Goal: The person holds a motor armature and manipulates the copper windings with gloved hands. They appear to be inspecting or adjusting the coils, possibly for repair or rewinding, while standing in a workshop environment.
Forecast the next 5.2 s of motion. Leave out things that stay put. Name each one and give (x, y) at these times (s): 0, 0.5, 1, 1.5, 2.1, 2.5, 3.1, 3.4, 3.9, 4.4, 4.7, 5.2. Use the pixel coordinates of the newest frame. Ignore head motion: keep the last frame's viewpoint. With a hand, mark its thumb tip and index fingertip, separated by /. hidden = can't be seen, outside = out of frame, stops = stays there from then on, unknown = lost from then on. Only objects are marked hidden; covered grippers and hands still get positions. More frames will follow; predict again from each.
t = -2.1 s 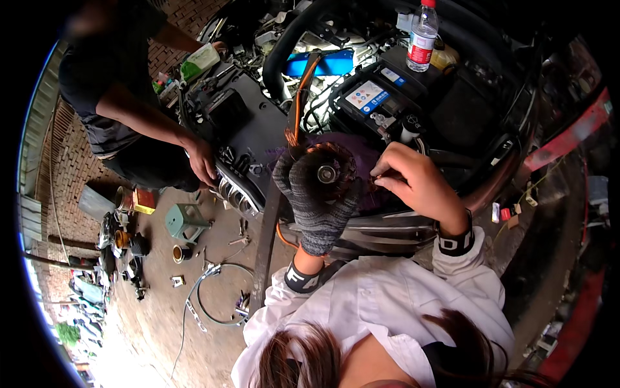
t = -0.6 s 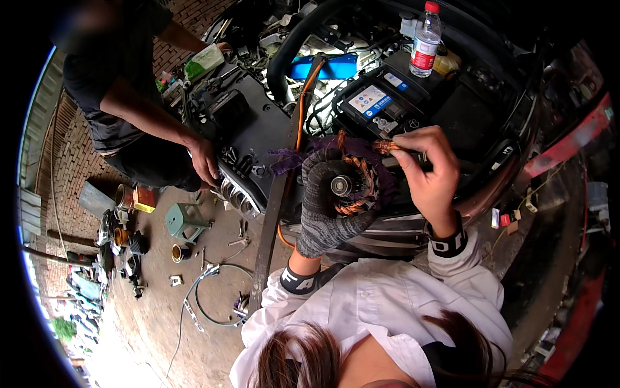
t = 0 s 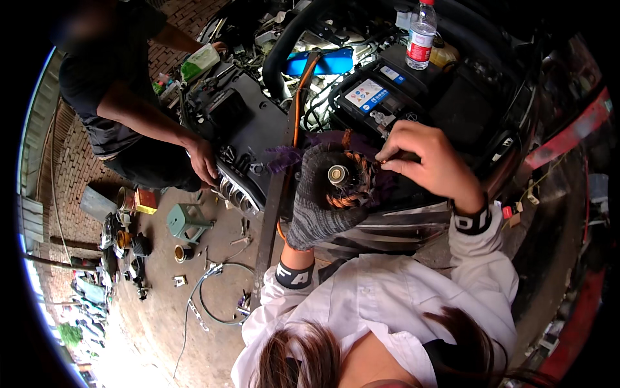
motor armature with copper windings: (345, 178) (349, 172) (342, 170) (338, 167) (330, 164) (339, 170) (343, 173) (338, 167) (348, 172) (345, 180) (346, 179) (350, 182)
coiled copper wire bundle: (386, 160) (383, 176) (382, 155) (390, 142) (382, 182) (379, 159) (389, 163) (397, 182) (408, 176) (374, 183) (362, 188) (367, 188)
left hand: (364, 215)/(342, 156) (352, 195)/(350, 154) (340, 187)/(341, 155) (353, 195)/(337, 151) (352, 179)/(320, 149) (359, 179)/(325, 155) (369, 182)/(334, 157) (359, 174)/(328, 153) (359, 190)/(349, 159) (372, 202)/(363, 174) (369, 203)/(362, 182) (370, 203)/(364, 183)
right hand: (388, 166)/(389, 156) (386, 167)/(383, 161) (376, 170)/(371, 151) (388, 149)/(385, 133) (392, 185)/(381, 164) (369, 161)/(379, 156) (387, 175)/(388, 162) (389, 187)/(395, 178) (402, 182)/(405, 171) (370, 188)/(372, 177) (451, 255)/(449, 245) (510, 332)/(482, 320)

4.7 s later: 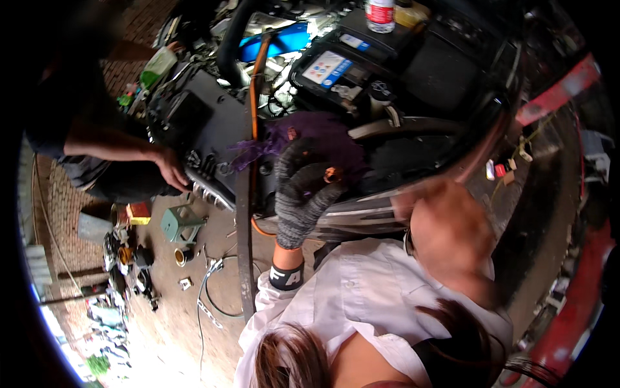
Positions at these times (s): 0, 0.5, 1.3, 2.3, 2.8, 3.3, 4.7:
motor armature with copper windings: (312, 167) (317, 169) (315, 168) (292, 164) (310, 172) (309, 171) (325, 169)
coiled copper wire bundle: (331, 175) (337, 173) (340, 172) (338, 179) (344, 104) (347, 190) (367, 95)
left hand: (340, 190)/(330, 168) (343, 189)/(333, 168) (345, 188)/(333, 167) (314, 176)/(296, 149) (341, 194)/(298, 148) (324, 191)/(299, 167) (342, 194)/(318, 155)
right hand: (427, 267)/(425, 253) (496, 357)/(469, 332) (449, 318)/(459, 301) (351, 177)/(347, 165) (349, 116)/(360, 111) (364, 188)/(363, 174) (377, 117)/(379, 110)

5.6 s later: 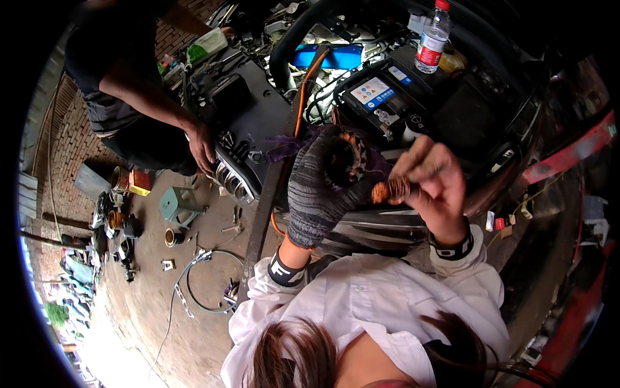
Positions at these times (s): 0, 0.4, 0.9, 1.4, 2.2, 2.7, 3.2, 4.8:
motor armature with copper windings: (346, 160) (350, 154) (347, 151) (368, 177) (372, 173) (375, 177) (375, 169) (358, 163)
coiled copper wire bundle: (390, 190) (379, 225) (382, 223) (435, 114) (409, 130) (412, 124) hidden (432, 157)
left hand: (365, 181)/(343, 142) (370, 173)/(341, 136) (366, 170)/(341, 138) (373, 203)/(367, 163) (372, 199)/(366, 158) (378, 201)/(374, 162) (362, 187)/(369, 166) (367, 184)/(351, 144)
right hand: (403, 195)/(416, 178) (389, 230)/(399, 214) (391, 224)/(401, 207) (441, 124)/(449, 117) (421, 140)/(431, 129) (422, 135)/(424, 126) (406, 170)/(406, 162) (438, 164)/(427, 153)

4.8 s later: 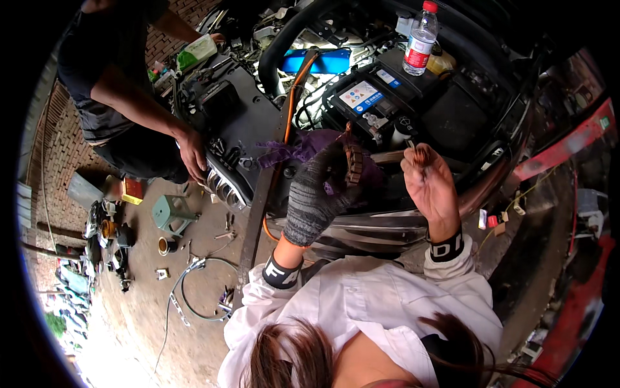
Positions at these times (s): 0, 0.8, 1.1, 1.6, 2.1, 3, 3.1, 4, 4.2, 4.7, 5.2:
motor armature with copper windings: (347, 167) (349, 169) (351, 171) (351, 172) (338, 177) (335, 175) (336, 176) (328, 183) (333, 179) (344, 176) (324, 168)
coiled copper wire bundle: (420, 158) (381, 167) (369, 189) (360, 146) (351, 172) (415, 164) (419, 161) (374, 201) (388, 211) (382, 148) (380, 238)
left hand: (356, 188)/(339, 148) (358, 193)/(349, 160) (354, 190)/(344, 153) (354, 192)/(343, 158) (356, 189)/(342, 162) (354, 196)/(338, 158) (354, 198)/(336, 158) (339, 201)/(318, 167) (342, 196)/(326, 166) (352, 196)/(338, 159) (349, 182)/(317, 157)
right hand: (426, 165)/(415, 154) (394, 169)/(393, 161) (383, 186)/(380, 177) (378, 149)/(372, 144) (369, 171)/(367, 162) (420, 174)/(413, 162) (427, 167)/(418, 153) (388, 198)/(388, 190) (403, 206)/(395, 193) (398, 152)/(389, 134) (396, 231)/(398, 215)

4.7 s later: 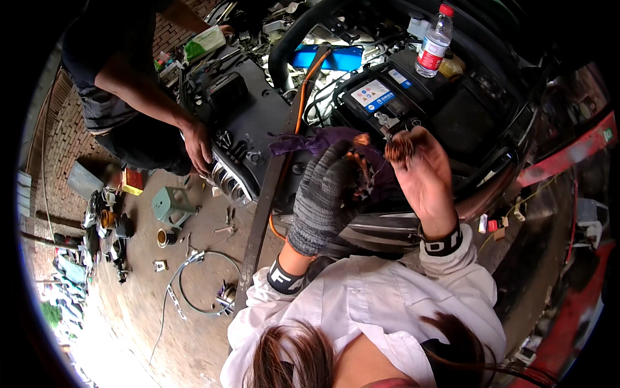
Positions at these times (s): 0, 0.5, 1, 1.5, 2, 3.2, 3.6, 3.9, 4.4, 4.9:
motor armature with copper windings: (356, 175) (336, 166) (367, 188) (358, 194) (354, 161) (362, 168) (341, 155) (349, 166) (361, 184) (357, 179)
coiled copper wire bundle: (399, 149) (393, 240) (454, 110) (412, 143) (431, 151) (385, 176) (391, 211) (441, 133) (397, 130) (397, 211)
left hand: (363, 195)/(352, 158) (360, 182)/(329, 154) (378, 213)/(360, 159) (371, 237)/(349, 169) (374, 190)/(346, 139) (361, 187)/(362, 153) (363, 174)/(335, 137) (368, 190)/(343, 150) (373, 205)/(359, 159) (357, 196)/(356, 162)
right hand: (415, 154)/(406, 135) (409, 232)/(412, 217) (463, 124)/(464, 118) (422, 151)/(424, 146) (442, 152)/(440, 146) (398, 167)/(387, 161) (405, 205)/(404, 195) (447, 142)/(440, 131) (406, 144)/(403, 133) (408, 203)/(403, 195)

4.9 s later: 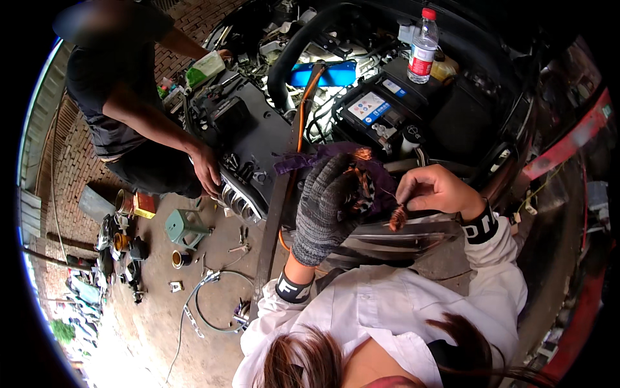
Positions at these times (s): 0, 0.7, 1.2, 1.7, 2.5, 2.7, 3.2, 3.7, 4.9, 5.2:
motor armature with copper windings: (356, 190) (371, 189) (370, 188) (367, 185) (372, 189) (357, 186) (364, 188) (360, 185) (366, 181) (351, 172)
coiled copper wire bundle: (398, 217) (390, 158) (389, 157) (387, 168) (383, 176) (379, 180) (373, 182) (376, 170) (389, 181) (386, 201)
left hand: (359, 206)/(354, 174) (381, 216)/(366, 174) (375, 211)/(365, 172) (379, 201)/(355, 162) (379, 191)/(373, 166) (368, 192)/(339, 150) (375, 201)/(360, 164) (372, 206)/(356, 172) (380, 199)/(354, 164) (375, 183)/(335, 149)
right hand: (408, 208)/(402, 201) (396, 168)/(404, 156) (396, 166)/(401, 150) (395, 176)/(395, 164) (382, 185)/(383, 167) (382, 187)/(383, 172) (376, 186)/(377, 175) (383, 171)/(380, 162) (403, 177)/(388, 176) (403, 194)/(385, 189)

